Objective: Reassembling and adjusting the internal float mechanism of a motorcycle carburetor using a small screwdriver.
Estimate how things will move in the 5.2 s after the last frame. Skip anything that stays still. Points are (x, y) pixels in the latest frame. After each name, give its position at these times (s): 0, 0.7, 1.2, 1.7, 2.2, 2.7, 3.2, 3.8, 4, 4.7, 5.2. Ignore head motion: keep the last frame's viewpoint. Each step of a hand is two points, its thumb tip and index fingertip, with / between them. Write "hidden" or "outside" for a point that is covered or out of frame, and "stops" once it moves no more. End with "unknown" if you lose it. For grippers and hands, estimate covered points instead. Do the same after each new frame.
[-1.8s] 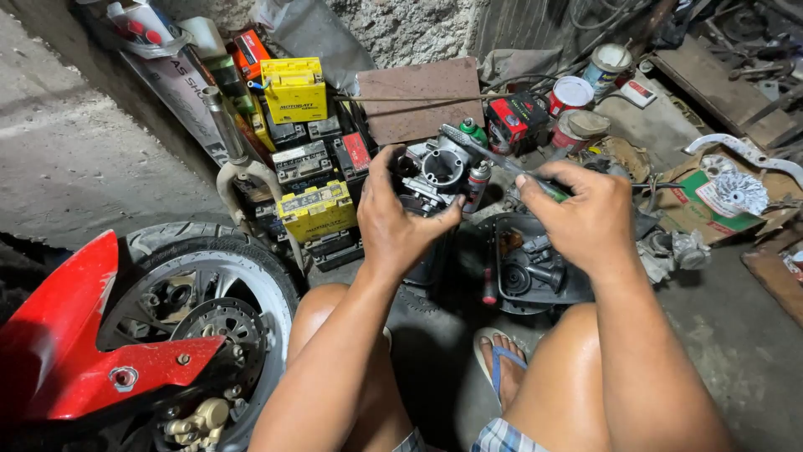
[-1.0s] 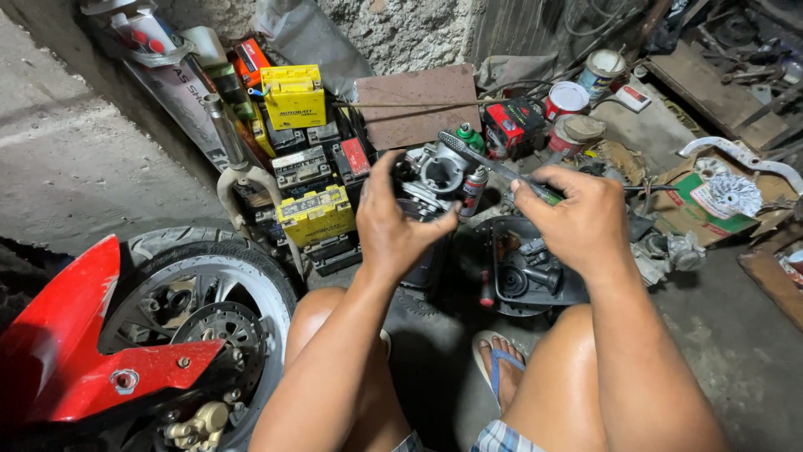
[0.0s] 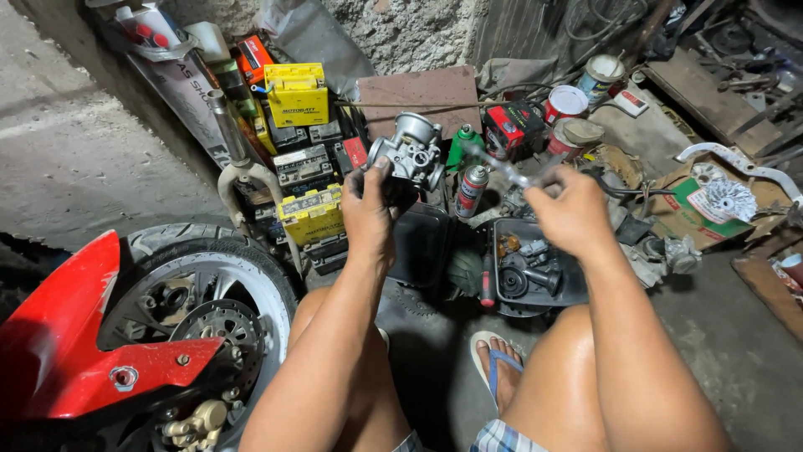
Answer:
silver metal carburetor: (406, 154) (403, 163) (404, 162) (400, 160) (409, 159) (411, 155) (417, 162) (423, 167) (420, 162) (431, 176) (423, 166)
green-handled toothbrush: (512, 172) (484, 203) (468, 221) (503, 200) (508, 161) (496, 168) (497, 164) (506, 165) (508, 166) (506, 169) (513, 163)
left hand: (388, 154)/(379, 165) (381, 152)/(383, 171) (382, 153)/(386, 173) (378, 152)/(382, 172) (393, 156)/(389, 172) (396, 154)/(392, 169) (411, 162)/(393, 169) (418, 177)/(379, 162) (402, 168)/(373, 165) (445, 196)/(397, 162) (412, 174)/(377, 164)
right hand: (532, 196)/(531, 193) (460, 243)/(476, 240) (471, 240)/(483, 240) (507, 209)/(513, 208) (529, 174)/(527, 175) (516, 180)/(519, 188) (519, 174)/(524, 188) (530, 177)/(535, 188) (533, 180)/(537, 191) (529, 182)/(536, 196) (535, 171)/(539, 193)

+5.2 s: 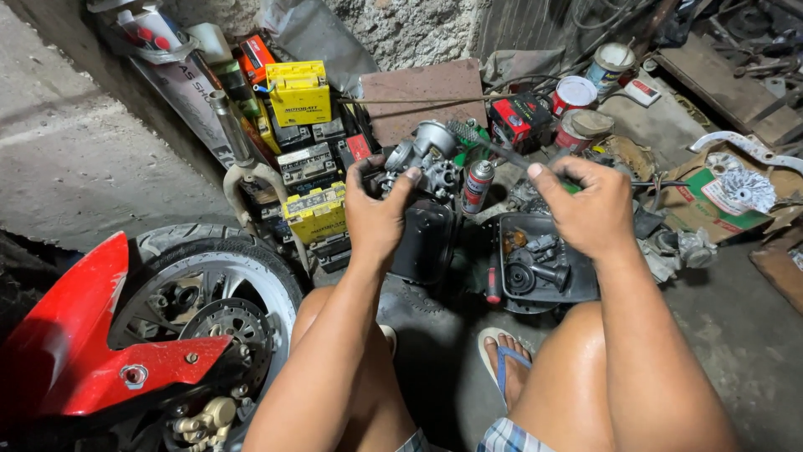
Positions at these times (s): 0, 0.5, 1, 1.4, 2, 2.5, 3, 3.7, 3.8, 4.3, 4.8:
silver metal carburetor: (424, 163) (419, 162) (438, 173) (438, 173) (432, 179) (432, 184) (432, 184) (426, 181) stops
green-handled toothbrush: (516, 158) (495, 181) (492, 184) (502, 182) (498, 186) (486, 191) (494, 187) (506, 170) (503, 172) (503, 177) (507, 170)
left hand: (413, 171)/(377, 161) (425, 174)/(376, 155) (424, 176)/(384, 158) (430, 182)/(384, 156) (443, 195)/(385, 154) (456, 207)/(393, 150) stops
right hand: (538, 166)/(542, 188) (518, 186)/(538, 197) (516, 185)/(532, 199) (527, 184)/(542, 200) (522, 188)/(543, 192) (506, 192)/(531, 200) (515, 188)/(539, 196) (526, 177)/(548, 188) (526, 178)/(548, 188) (532, 179)/(547, 196) (535, 173)/(553, 190)

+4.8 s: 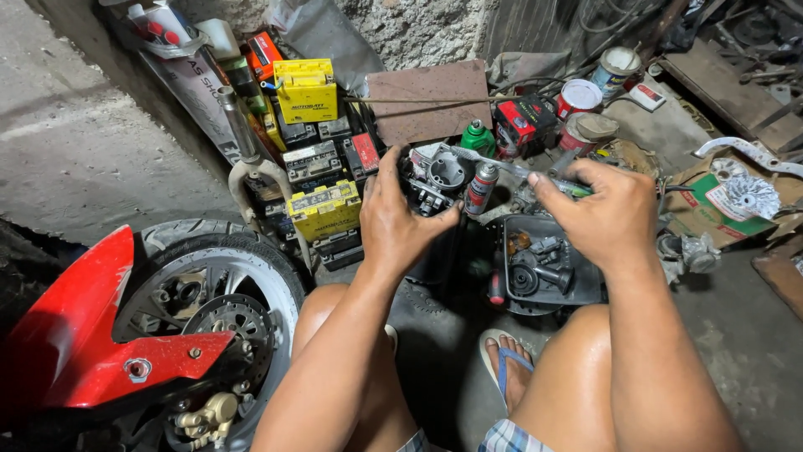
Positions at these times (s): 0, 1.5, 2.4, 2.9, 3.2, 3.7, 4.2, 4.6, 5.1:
silver metal carburetor: (432, 180) (442, 185) (430, 169) (428, 164) (425, 170) (434, 173) (432, 165) (444, 170) (448, 174)
green-handled toothbrush: (516, 171) (506, 194) (518, 163) (510, 160) (507, 161) (510, 159) (518, 157) (511, 164) (513, 168)
left hand: (462, 210)/(400, 147) (462, 223)/(421, 145) (429, 175)/(389, 156) (429, 172)/(381, 151) (444, 187)/(384, 145) (460, 204)/(398, 141) (449, 200)/(399, 142) (463, 217)/(420, 145) (464, 222)/(432, 141)
right hand: (543, 174)/(561, 192) (533, 195)/(551, 186) (541, 171)/(568, 185) (533, 167)/(551, 183) (527, 167)/(541, 177) (537, 165)/(548, 172) (541, 168)/(565, 164) (531, 175)/(553, 175) (535, 175)/(550, 186)

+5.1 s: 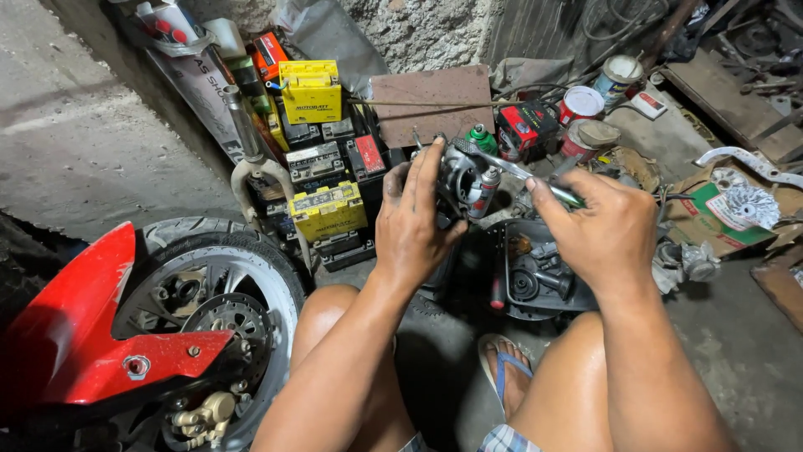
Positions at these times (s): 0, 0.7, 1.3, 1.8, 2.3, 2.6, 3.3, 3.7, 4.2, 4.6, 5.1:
silver metal carburetor: (452, 177) (465, 189) (446, 176) (422, 167) (408, 161) (408, 162) (404, 156) (414, 163) (415, 166) (409, 165) (416, 163)
left hand: (467, 225)/(437, 143) (468, 232)/(457, 160) (461, 216)/(411, 145) (423, 175)/(365, 153) (380, 152)/(384, 171) (377, 152)/(393, 167) (367, 152)/(397, 167) (377, 154)/(404, 171) (380, 158)/(419, 175) (372, 156)/(417, 172) (377, 154)/(406, 171)
right hand: (539, 180)/(553, 191) (535, 189)/(552, 188) (535, 189)/(561, 195) (534, 190)/(548, 189) (535, 187)/(544, 188) (532, 183)/(538, 191) (532, 177)/(542, 184) (527, 187)/(532, 192) (526, 187)/(531, 194) (537, 182)/(545, 191) (534, 179)/(543, 191)

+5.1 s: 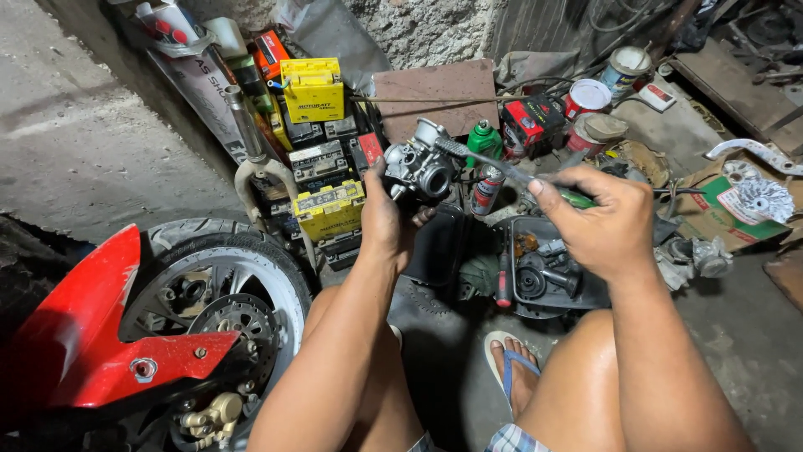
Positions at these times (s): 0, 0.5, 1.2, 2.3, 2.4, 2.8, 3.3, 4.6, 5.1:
green-handled toothbrush: (514, 173) (516, 169) (518, 168) (512, 178) (516, 179) (513, 169) (493, 181) (497, 184) (491, 179)
left hand: (379, 153)/(409, 170) (375, 152)/(409, 168) (380, 162)/(406, 161) (397, 165)/(393, 163) (394, 164)/(391, 163) (403, 163)/(393, 155) (432, 168)/(393, 150) (417, 167)/(381, 150) (435, 172)/(389, 156)
right hand: (540, 177)/(549, 189) (537, 177)/(550, 184) (540, 182)/(552, 181) (535, 192)/(546, 186) (539, 191)/(551, 189) (534, 182)/(546, 189) (521, 195)/(520, 198) (518, 189)/(521, 192) (508, 193)/(520, 188)

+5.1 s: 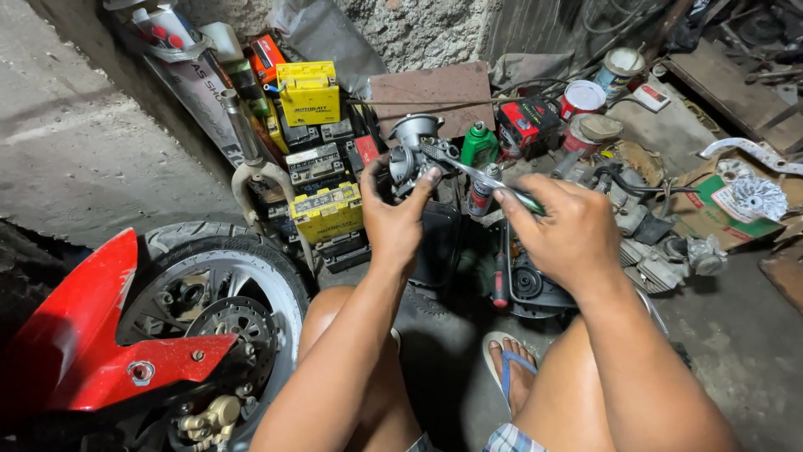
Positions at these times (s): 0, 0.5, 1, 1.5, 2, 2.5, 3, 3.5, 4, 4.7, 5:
silver metal carburetor: (415, 152) (409, 152) (411, 151) (418, 155) (413, 154) (409, 151) (396, 148) (404, 150) stops
green-handled toothbrush: (484, 180) (479, 180) (480, 180) (475, 181) (472, 182) (473, 180) (491, 177) (491, 171) (485, 177) (482, 180) (493, 163)
left hand: (430, 173)/(384, 158) (420, 165)/(379, 159) (425, 162)/(388, 158) (437, 162)/(399, 158) (425, 165)/(386, 160) (421, 167)/(377, 158) (406, 153)/(372, 154) (410, 158)/(380, 161) (413, 164)/(374, 162) (408, 162)/(371, 163) (399, 160)/(368, 164)
right hand: (502, 193)/(513, 188) (501, 196)/(512, 190) (504, 193)/(508, 186) (497, 196)/(498, 187) (490, 204)/(495, 197) (492, 200)/(496, 195) (512, 196)/(521, 194) (511, 179)/(509, 177) (501, 188)/(511, 186) (497, 189)/(507, 187) (514, 179)/(512, 185)

